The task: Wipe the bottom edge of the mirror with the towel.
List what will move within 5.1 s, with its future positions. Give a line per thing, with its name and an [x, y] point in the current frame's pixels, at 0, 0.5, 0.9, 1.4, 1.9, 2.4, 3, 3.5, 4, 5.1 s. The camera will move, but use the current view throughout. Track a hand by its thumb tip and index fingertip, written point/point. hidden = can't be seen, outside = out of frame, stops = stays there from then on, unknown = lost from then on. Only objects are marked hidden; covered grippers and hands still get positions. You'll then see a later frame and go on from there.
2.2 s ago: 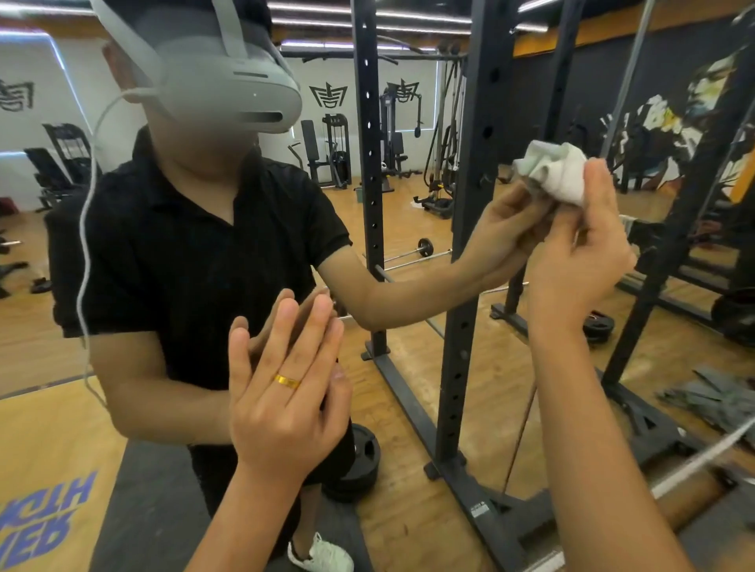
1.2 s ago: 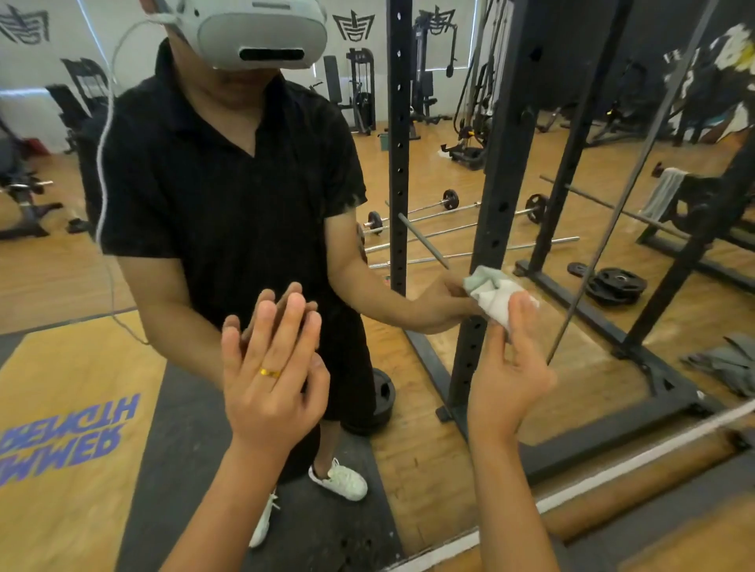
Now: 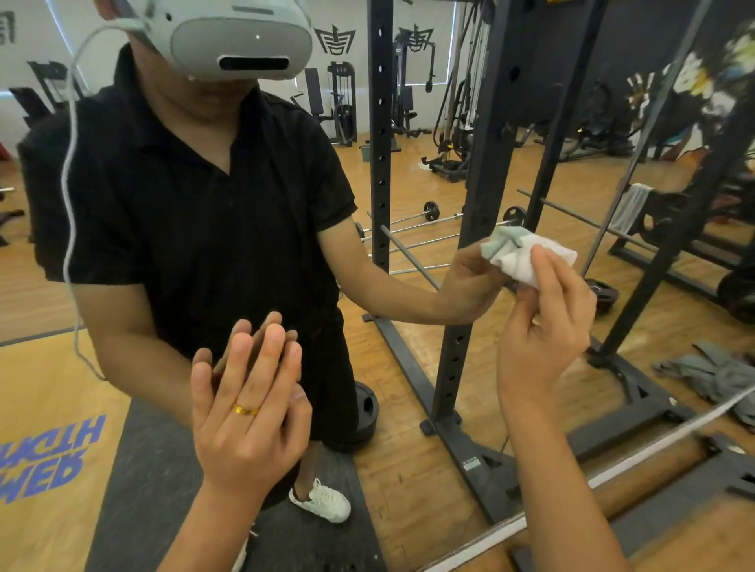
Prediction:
white crumpled towel: [533, 258] [525, 261] [500, 279] [483, 278] [467, 279] [489, 262] [466, 267] [438, 271] [381, 340] [337, 282]
left hand: [286, 376]/[285, 339] [284, 375]/[284, 337] [284, 375]/[284, 337] [283, 374]/[284, 336] [283, 374]/[285, 336] [284, 375]/[286, 337] [284, 374]/[286, 337] [281, 374]/[286, 338] [232, 398]/[226, 361] [150, 417]/[119, 380]
right hand: [531, 281]/[547, 254] [538, 280]/[549, 258] [512, 292]/[524, 269] [487, 294]/[515, 267] [466, 295]/[492, 271] [478, 281]/[500, 257] [462, 276]/[492, 250] [431, 281]/[454, 252] [376, 345]/[396, 315] [335, 301]/[367, 267]

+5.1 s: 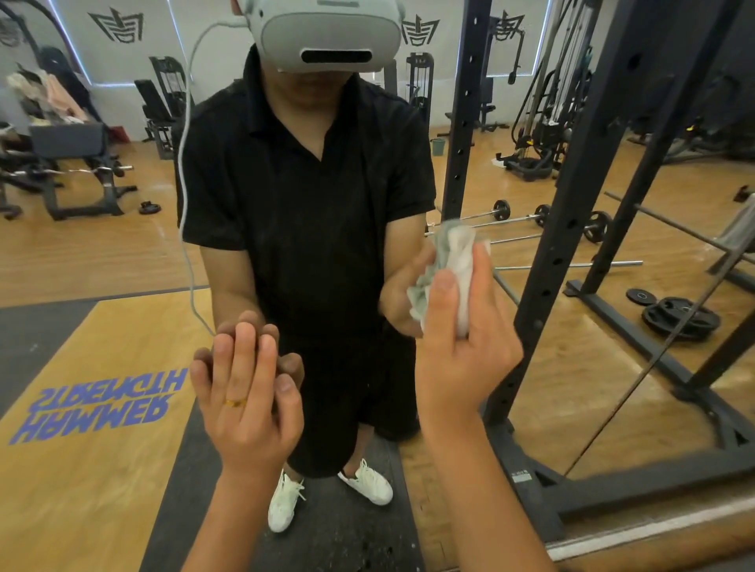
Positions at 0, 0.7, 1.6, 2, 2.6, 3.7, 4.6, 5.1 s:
white crumpled towel: [458, 265] [423, 295] [431, 285] [447, 247] [450, 277] [211, 353] [228, 358] [113, 343]
left hand: [273, 368]/[260, 330] [271, 371]/[261, 333] [125, 375]/[113, 338] [123, 376]/[102, 340] [118, 373]/[96, 337] [122, 379]/[103, 342] outside outside
right hand: [455, 284]/[488, 253] [417, 308]/[446, 279] [422, 297]/[458, 274] [442, 264]/[478, 239] [447, 283]/[480, 260] [205, 366]/[243, 336] [204, 360]/[260, 341] [96, 345]/[142, 318]

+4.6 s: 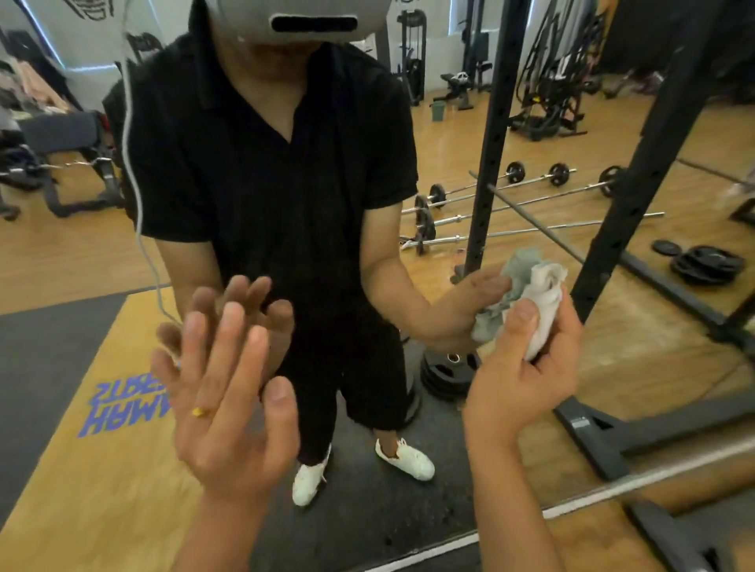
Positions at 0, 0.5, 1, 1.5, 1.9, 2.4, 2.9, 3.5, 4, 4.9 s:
white crumpled towel: [539, 302] [454, 292] [452, 262] [388, 212] [393, 260] [468, 299] [417, 329] [394, 354] [409, 366] [234, 379]
left hand: [264, 365]/[251, 325] [245, 367]/[248, 330] [245, 367]/[247, 327] [243, 365]/[244, 328] [238, 364]/[237, 328] [240, 368]/[238, 331] [240, 367]/[241, 329] [239, 366]/[242, 328] [56, 411]/[30, 369] [24, 406]/outside
right hand: [534, 303]/[557, 285] [455, 293]/[481, 266] [447, 270]/[472, 248] [395, 222]/[424, 184] [410, 270]/[432, 239] [453, 312]/[495, 285] [401, 342]/[440, 313] [381, 362]/[419, 335] [399, 373]/[435, 346] [228, 390]/[269, 358]

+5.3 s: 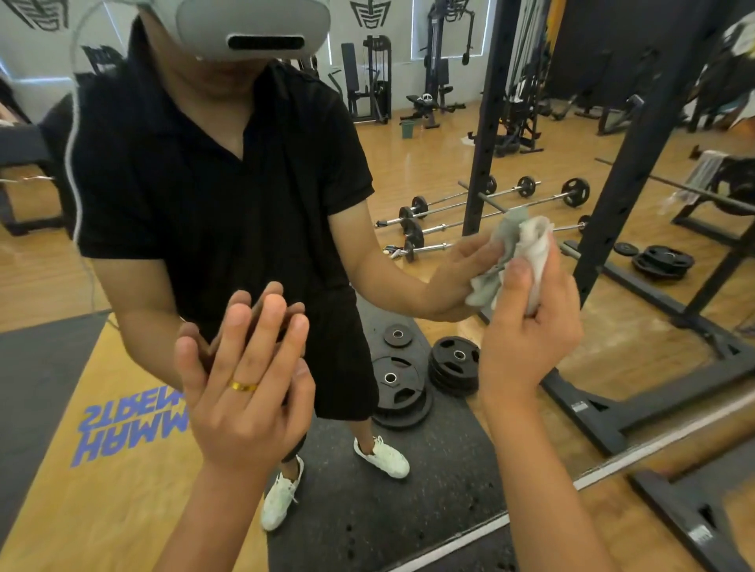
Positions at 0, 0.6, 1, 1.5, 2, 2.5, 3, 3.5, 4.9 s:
white crumpled towel: [531, 254] [459, 292] [466, 277] [446, 187] [383, 341] [377, 265] [312, 347] [292, 347] [249, 382]
left hand: [283, 350]/[287, 312] [280, 350]/[290, 312] [281, 356]/[291, 316] [282, 358]/[291, 319] [254, 374]/[257, 337] [118, 386]/[100, 342] [124, 389]/[107, 343] [121, 390]/[104, 346] [128, 388]/[108, 344]
right hand: [526, 265]/[550, 241] [449, 303]/[484, 271] [459, 292]/[491, 264] [446, 208]/[478, 167] [381, 352]/[399, 315] [370, 278]/[400, 242] [305, 358]/[330, 322] [285, 361]/[309, 324] [250, 386]/[263, 352]

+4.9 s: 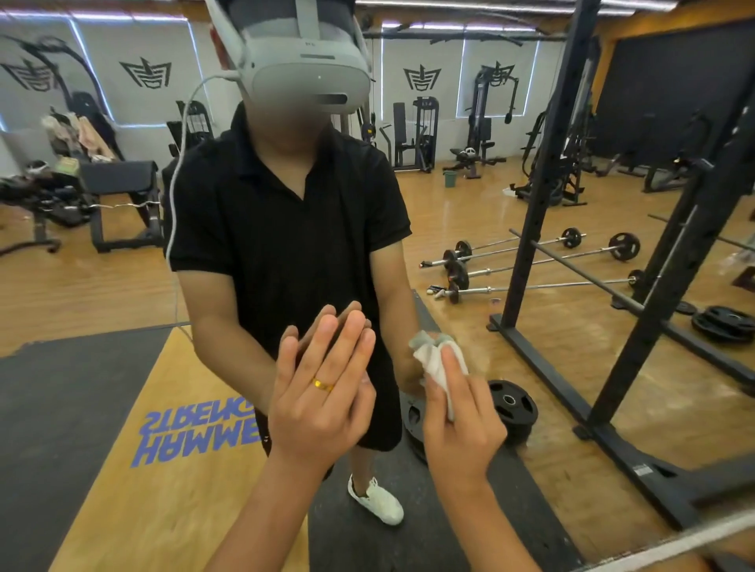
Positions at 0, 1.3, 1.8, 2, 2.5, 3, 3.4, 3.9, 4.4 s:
white crumpled towel: [440, 366] [384, 357] [360, 349] [326, 359] [327, 371] [295, 364] [316, 246] [305, 341] [314, 341]
left hand: [352, 361]/[360, 322] [221, 369]/[201, 319] [222, 369]/[200, 322] [222, 370]/[203, 322] [224, 371]/[205, 323] [225, 368]/[207, 321] [222, 373]/[209, 321] [221, 378]/[202, 319] outside
right hand: [437, 370]/[456, 342] [371, 366]/[404, 337] [346, 357]/[375, 330] [331, 359]/[351, 331] [328, 372]/[346, 345] [301, 369]/[316, 334] [313, 272]/[338, 234] [301, 356]/[334, 319] [306, 349]/[335, 318]

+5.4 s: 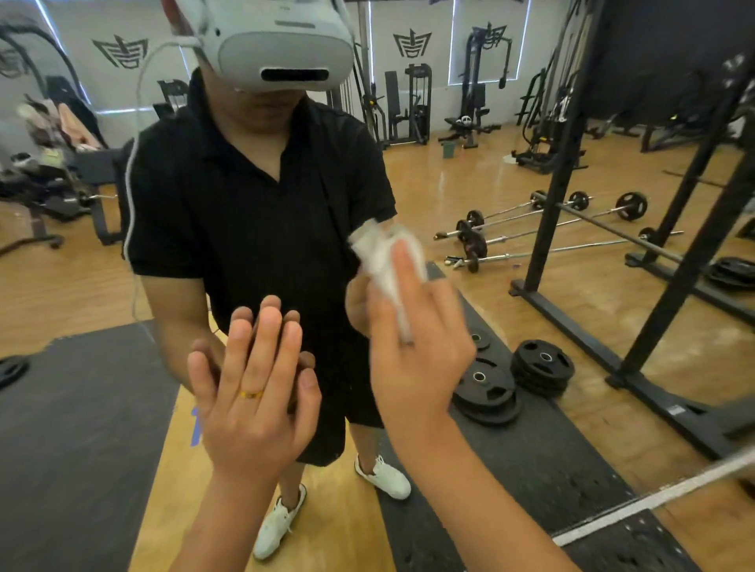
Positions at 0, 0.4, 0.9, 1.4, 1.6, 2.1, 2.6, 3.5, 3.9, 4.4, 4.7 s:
white crumpled towel: [389, 265] [375, 251] [371, 274] [411, 297] [372, 333] [347, 337] [248, 254] [127, 340] [126, 418] [88, 404] [102, 419]
left hand: [296, 364]/[281, 319] [296, 364]/[283, 319] [298, 365]/[283, 321] [300, 360]/[289, 314] [283, 374]/[271, 324] [24, 423]/outside [33, 426]/outside [37, 428]/outside [32, 430]/outside [34, 431]/outside [23, 439]/outside
right hand: [394, 276]/[419, 240] [380, 269]/[401, 228] [376, 288]/[395, 252] [405, 308]/[440, 280] [362, 348]/[391, 320] [333, 344]/[374, 321] [240, 273]/[278, 238] [133, 356]/[143, 319] [117, 431]/[155, 390] [80, 414]/[110, 381] [93, 429]/[118, 395]

